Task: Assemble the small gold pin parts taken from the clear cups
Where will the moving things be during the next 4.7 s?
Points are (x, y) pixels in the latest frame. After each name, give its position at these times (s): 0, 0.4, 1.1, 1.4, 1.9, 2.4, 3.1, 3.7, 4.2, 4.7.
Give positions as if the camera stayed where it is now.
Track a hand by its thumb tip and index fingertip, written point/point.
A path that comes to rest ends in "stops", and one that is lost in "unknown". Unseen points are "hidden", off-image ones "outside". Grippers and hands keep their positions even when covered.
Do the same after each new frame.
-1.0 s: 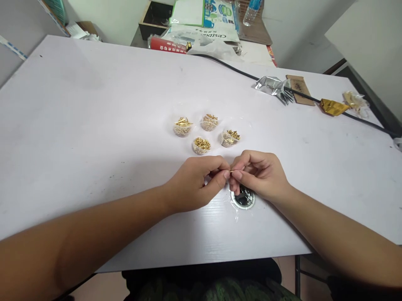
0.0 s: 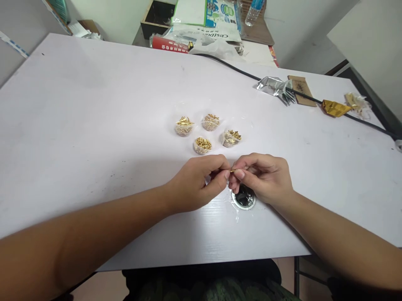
left hand: (227, 175)/(226, 184) (225, 171)/(223, 186) (226, 173)/(223, 184) (226, 172)/(222, 183) (227, 172)/(224, 183) (231, 176)/(231, 191) (232, 180)/(232, 195) (229, 178)/(228, 193) (228, 177)/(228, 191) (233, 177)/(232, 193)
right hand: (234, 172)/(236, 175) (232, 171)/(234, 172) (234, 170)/(237, 175) (234, 171)/(235, 175) (235, 170)/(236, 173) (241, 172)/(240, 177) (240, 172)/(246, 182) (237, 171)/(245, 181) (235, 171)/(242, 180) (240, 174)/(240, 180)

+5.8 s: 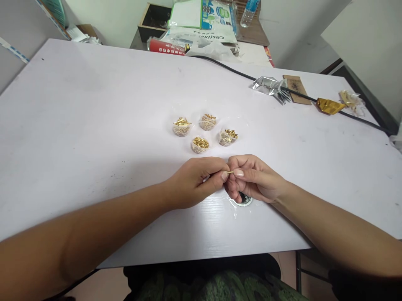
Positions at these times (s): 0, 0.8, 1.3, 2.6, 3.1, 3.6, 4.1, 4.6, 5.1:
right hand: (234, 172)/(237, 179) (236, 169)/(236, 178) (231, 168)/(234, 179) (232, 170)/(231, 180) (234, 172)/(231, 181) (233, 175)/(235, 186) (233, 175)/(234, 187) (233, 171)/(232, 182) (237, 178)/(238, 177)

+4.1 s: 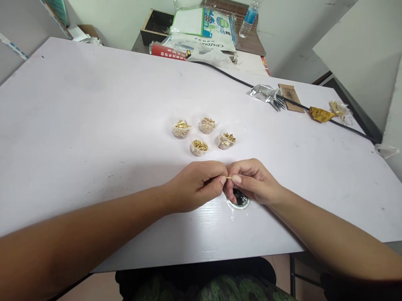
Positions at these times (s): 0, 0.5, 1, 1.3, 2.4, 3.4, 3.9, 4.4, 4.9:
thin gold pin: (229, 177) (228, 172) (229, 177) hidden hidden (224, 167) (222, 172) (227, 175) (227, 179)
left hand: (225, 181)/(222, 194) (223, 177)/(221, 188) (230, 180)/(223, 197) (232, 144)/(230, 145) (192, 135)/(195, 145) (211, 163)/(215, 166) (220, 165)/(212, 175) (231, 169)/(221, 188) (235, 171)/(220, 190)
right hand: (231, 178)/(232, 189) (232, 174)/(230, 184) (235, 180)/(236, 180) (235, 165)/(235, 167) (226, 167)/(219, 168) (229, 167)/(226, 172) (227, 174)/(225, 180) (231, 177)/(233, 189) (231, 180)/(232, 193)

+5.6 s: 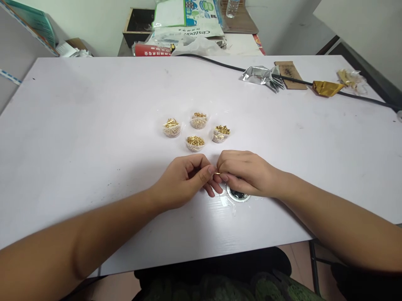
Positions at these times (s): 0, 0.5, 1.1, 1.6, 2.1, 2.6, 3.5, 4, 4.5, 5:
left hand: (223, 167)/(215, 180) (215, 167)/(210, 181) (217, 170)/(211, 183) (216, 168)/(209, 180) (219, 169)/(208, 179) (213, 160)/(212, 180) (213, 177)/(202, 189) stops
right hand: (220, 175)/(225, 185) (220, 174)/(226, 183) (222, 178)/(226, 186) (218, 176)/(221, 185) (216, 175)/(219, 184) (219, 172)/(224, 181) (223, 175)/(227, 182) (225, 172)/(235, 181) (223, 172)/(236, 181) (221, 173)/(232, 182)

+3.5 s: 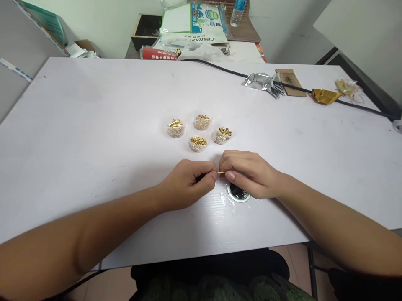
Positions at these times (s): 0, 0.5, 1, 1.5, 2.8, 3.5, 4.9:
left hand: (215, 176)/(204, 187) (214, 174)/(203, 186) (213, 174)/(201, 184) (213, 175)/(204, 185) (213, 173)/(208, 187) (213, 172)/(210, 185) (219, 181)/(217, 192)
right hand: (225, 174)/(228, 181) (227, 171)/(236, 180) (225, 171)/(237, 180) (223, 172)/(233, 181) (221, 172)/(228, 182) (227, 169)/(236, 181) (190, 98)/(183, 89)

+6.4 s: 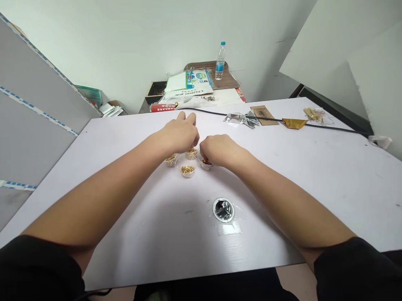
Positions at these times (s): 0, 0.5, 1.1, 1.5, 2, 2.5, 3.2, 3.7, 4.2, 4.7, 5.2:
small gold pin sleeve: hidden hidden hidden hidden (194, 148) hidden hidden hidden (196, 188) (195, 190) (192, 189)
left hand: (190, 145)/(193, 146) (189, 148)/(193, 151) (190, 149)/(194, 150) (192, 149)/(194, 151) (189, 149)/(189, 148) (184, 183)/(189, 185) (188, 203)/(187, 209) (187, 191)/(187, 197) (195, 190)/(194, 189) (192, 189)/(190, 182) (192, 189)/(189, 181)
right hand: (214, 155)/(209, 160) (212, 157)/(208, 157) (212, 155)/(210, 158) (209, 151)/(209, 154) (194, 145)/(198, 151) (191, 181)/(192, 189) (188, 205)/(193, 212) (197, 187)/(197, 191) (197, 183)/(198, 189) (197, 185)/(198, 190) (194, 185)/(196, 189)

